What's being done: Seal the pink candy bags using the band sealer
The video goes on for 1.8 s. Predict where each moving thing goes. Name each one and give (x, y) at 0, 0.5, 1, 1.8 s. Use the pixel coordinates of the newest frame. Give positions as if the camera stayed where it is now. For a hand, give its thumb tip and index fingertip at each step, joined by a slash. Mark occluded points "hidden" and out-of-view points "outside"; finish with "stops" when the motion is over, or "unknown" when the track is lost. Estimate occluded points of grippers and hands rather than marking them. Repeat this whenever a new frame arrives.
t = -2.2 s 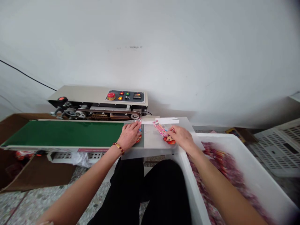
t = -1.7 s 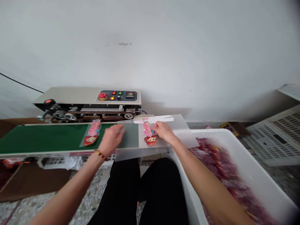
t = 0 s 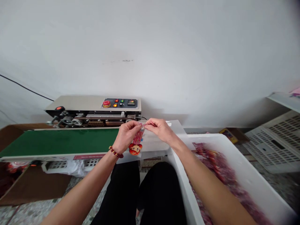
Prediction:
pink candy bag: (136, 140) (135, 143) (140, 136) (108, 135)
left hand: (144, 125)/(142, 130) (144, 129)/(141, 131) (139, 138)/(141, 130) (109, 137)/(109, 131)
right hand: (145, 127)/(148, 130) (146, 129)/(150, 132) (142, 124)/(142, 125) (143, 139)/(141, 145)

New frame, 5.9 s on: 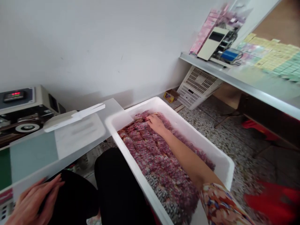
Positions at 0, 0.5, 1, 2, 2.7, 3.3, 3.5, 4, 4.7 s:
stack of pink candy bags: hidden (143, 118) (142, 118) (143, 118) (103, 116) (55, 132) (58, 131) (68, 132) (77, 134)
right hand: (149, 121)/(146, 119) (141, 121)/(139, 114) (140, 121)/(139, 120) (148, 117)/(146, 116) (106, 117)/(111, 118) (62, 124)/(73, 111) (60, 139)/(68, 114) (75, 138)/(73, 123) (76, 137)/(69, 123)

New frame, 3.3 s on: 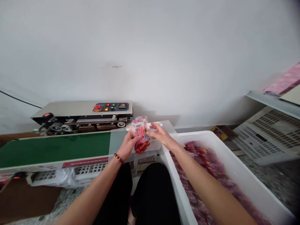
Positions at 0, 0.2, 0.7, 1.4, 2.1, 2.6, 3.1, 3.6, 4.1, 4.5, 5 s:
pink candy bag: hidden hidden hidden hidden hidden hidden (115, 136) (75, 139) (75, 139) hidden hidden
pink candy bag: hidden hidden hidden hidden hidden hidden hidden hidden (127, 136) (103, 137) (67, 139)
left hand: (143, 135)/(141, 131) (141, 132)/(139, 128) (136, 136)/(133, 127) (140, 139)/(137, 131) (137, 140)/(137, 133) (130, 141)/(134, 132) (117, 140)/(119, 132) (135, 141)/(137, 135) (130, 137)/(131, 132) (116, 133)/(118, 132) (129, 138)/(131, 132)
right hand: (146, 131)/(149, 124) (139, 139)/(143, 124) (141, 142)/(141, 130) (142, 141)/(140, 129) (141, 139)/(139, 135) (137, 133)/(136, 133) (134, 133)/(132, 132) (140, 136)/(138, 135) (140, 135)/(138, 132) (134, 135)/(132, 132) (140, 135)/(138, 134)

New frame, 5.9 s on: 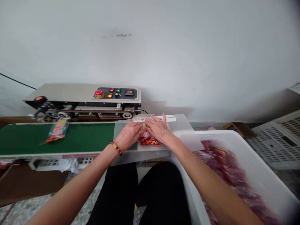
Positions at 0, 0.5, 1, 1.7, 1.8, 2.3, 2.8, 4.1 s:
stack of pink candy bags: (150, 133) (151, 134) (145, 132) (140, 131) (138, 129) (158, 134) (149, 133) hidden
pink candy bag: hidden (133, 132) (98, 131) (32, 129) (32, 129) hidden hidden hidden
pink candy bag: hidden hidden hidden (122, 130) (115, 131) (65, 131) (65, 131) hidden
pink candy bag: hidden hidden hidden hidden hidden (131, 131) (91, 131) hidden
pink candy bag: hidden hidden hidden hidden hidden (143, 130) (139, 132) (54, 130)
left hand: (144, 131)/(145, 129) (135, 135)/(137, 125) (120, 128)/(122, 124) (122, 130)/(124, 127) (119, 129)/(122, 125) (132, 131)/(134, 125) (139, 134)/(141, 126) (137, 136)/(139, 126)
right hand: (147, 126)/(143, 126) (154, 129)/(150, 126) (147, 127)/(142, 124) (141, 127)/(136, 124) (139, 126)/(134, 124) (157, 132)/(154, 127) (148, 130)/(145, 125) (166, 142)/(161, 137)

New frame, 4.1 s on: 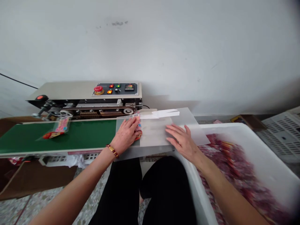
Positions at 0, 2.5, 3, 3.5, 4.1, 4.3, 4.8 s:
stack of pink candy bags: hidden (219, 140) (237, 144) (167, 127) (157, 123) (158, 124) (159, 125)
left hand: (140, 132)/(141, 121) (153, 168)/(161, 159) (222, 164)/(233, 144) (173, 130)/(169, 123) (149, 120)/(141, 110) (150, 126)/(149, 120) (144, 131)/(144, 121)
right hand: (170, 137)/(165, 132) (226, 141)/(222, 140) (241, 147)/(235, 148) (182, 121)/(181, 116) (157, 117)/(164, 110) (157, 117)/(166, 108) (154, 125)/(149, 120)

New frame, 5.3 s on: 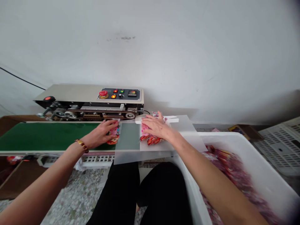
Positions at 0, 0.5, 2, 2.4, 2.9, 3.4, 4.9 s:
pink candy bag: (114, 133) (67, 130) hidden hidden hidden hidden hidden
pink candy bag: hidden hidden (129, 129) (95, 128) (95, 128) hidden hidden
pink candy bag: hidden hidden hidden (143, 130) (129, 132) (86, 131) hidden
left hand: (118, 133)/(120, 125) (142, 136)/(144, 126) (128, 135)/(132, 125) (137, 130)/(139, 125) (130, 133)/(132, 125) (139, 131)/(143, 127) (139, 135)/(141, 127)
right hand: (145, 128)/(140, 127) (149, 129)/(145, 127) (151, 130)/(147, 128) (148, 126)/(145, 124) (149, 130)/(146, 128) (152, 128)/(150, 123) (152, 131)/(148, 128)

